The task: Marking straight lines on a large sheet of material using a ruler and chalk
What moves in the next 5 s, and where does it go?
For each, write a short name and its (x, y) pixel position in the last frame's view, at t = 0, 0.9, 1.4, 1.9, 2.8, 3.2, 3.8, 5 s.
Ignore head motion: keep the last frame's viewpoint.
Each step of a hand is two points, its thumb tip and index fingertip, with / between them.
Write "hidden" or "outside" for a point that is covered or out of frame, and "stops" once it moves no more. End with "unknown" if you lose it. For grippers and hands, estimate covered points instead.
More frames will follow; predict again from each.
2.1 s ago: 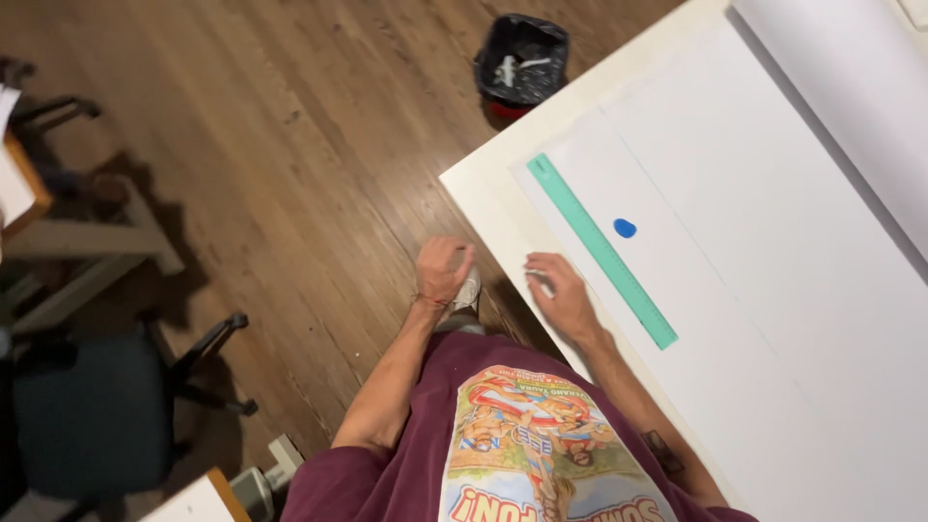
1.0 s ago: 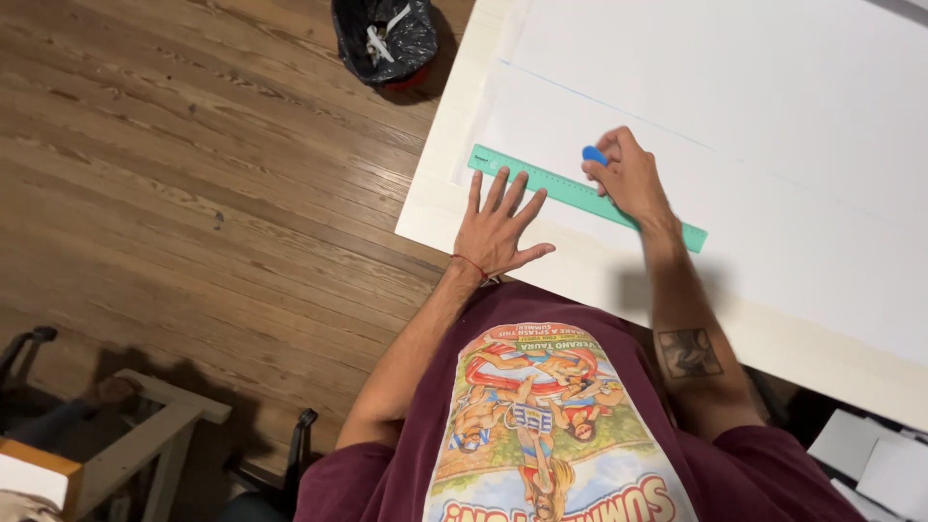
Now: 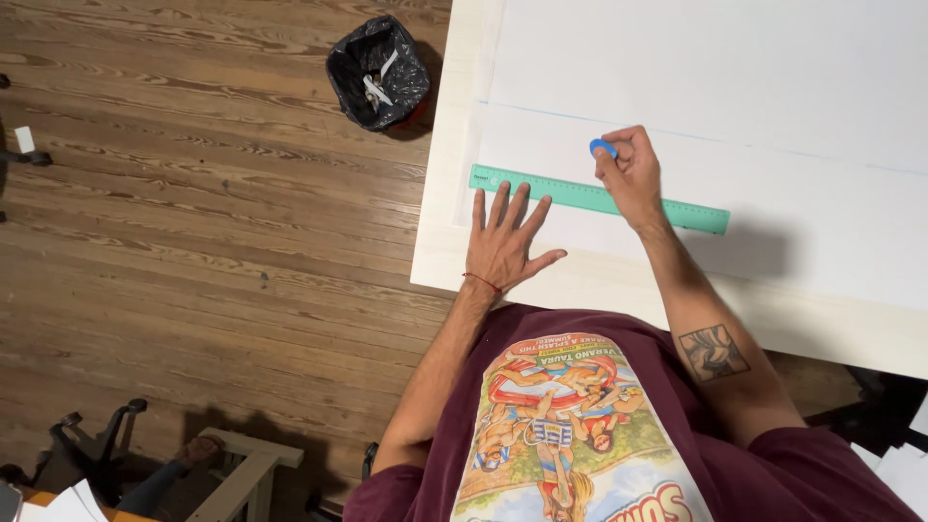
green plastic ruler: (597, 199) (603, 189) (604, 178) stops
left hand: (568, 253)/(551, 198) (569, 242)/(554, 187) (569, 232)/(555, 177) stops
right hand: (599, 149)/(605, 136) (606, 138)/(614, 126) (614, 136)/(623, 126) (589, 145)/(596, 143) (587, 158)/(593, 156) (587, 158)/(592, 156) (587, 156)/(593, 155) (591, 164)/(587, 151)

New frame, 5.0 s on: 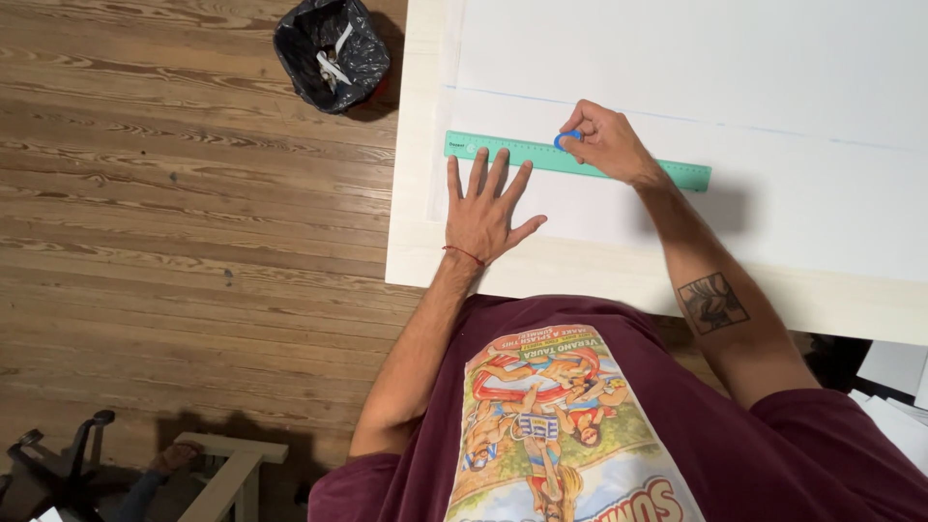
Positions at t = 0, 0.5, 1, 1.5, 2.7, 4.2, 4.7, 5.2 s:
green plastic ruler: (576, 161) (576, 157) (577, 158) (575, 157) (585, 160) (585, 159) (583, 159) (597, 163)
blue tailor's chalk: (567, 139) (570, 133) (571, 135) (570, 131) (668, 118) (670, 145) (666, 149) (711, 160)
right hand: (567, 146)/(563, 131) (563, 135)/(569, 134) (563, 136)/(568, 135) (562, 134)/(569, 132) (659, 114)/(672, 114) (661, 150)/(671, 149) (659, 147)/(671, 146) (709, 159)/(717, 150)

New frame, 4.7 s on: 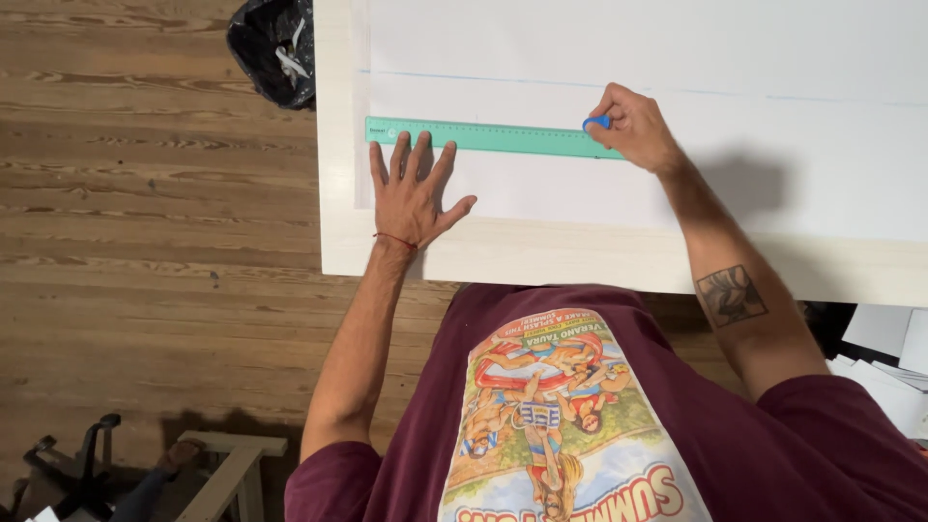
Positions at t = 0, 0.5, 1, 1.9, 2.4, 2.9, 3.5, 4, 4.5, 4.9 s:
green plastic ruler: (505, 139) (522, 142) (707, 155) (711, 145) stops
blue tailor's chalk: (596, 123) (641, 132) (844, 168) (853, 155) (734, 112) (706, 121) (704, 125) stops
left hand: (478, 197)/(454, 141) (494, 205)/(472, 151) (677, 220)/(666, 162) stops
right hand: (589, 122)/(600, 120) (637, 131)/(646, 121) (838, 164)/(851, 158) (854, 154)/(864, 152) (734, 113)/(737, 100) (703, 129)/(702, 114) (700, 133)/(697, 121) (693, 133)/(692, 119) stops

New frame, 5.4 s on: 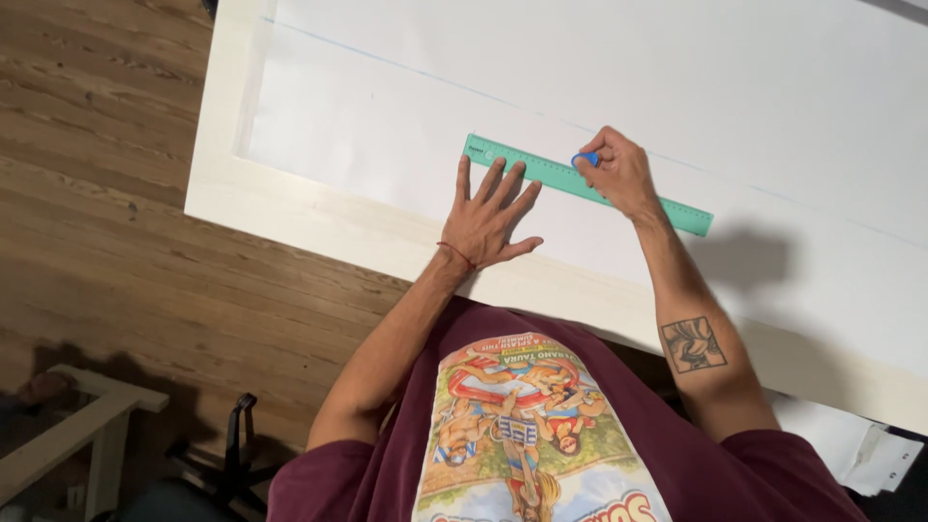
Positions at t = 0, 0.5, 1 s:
blue tailor's chalk: (586, 160) (629, 173) (563, 190)
left hand: (544, 241)/(539, 184) (548, 241)/(542, 187) (529, 334)/(495, 304)
right hand: (576, 165)/(578, 156) (625, 171)/(632, 164) (564, 191)/(555, 181)

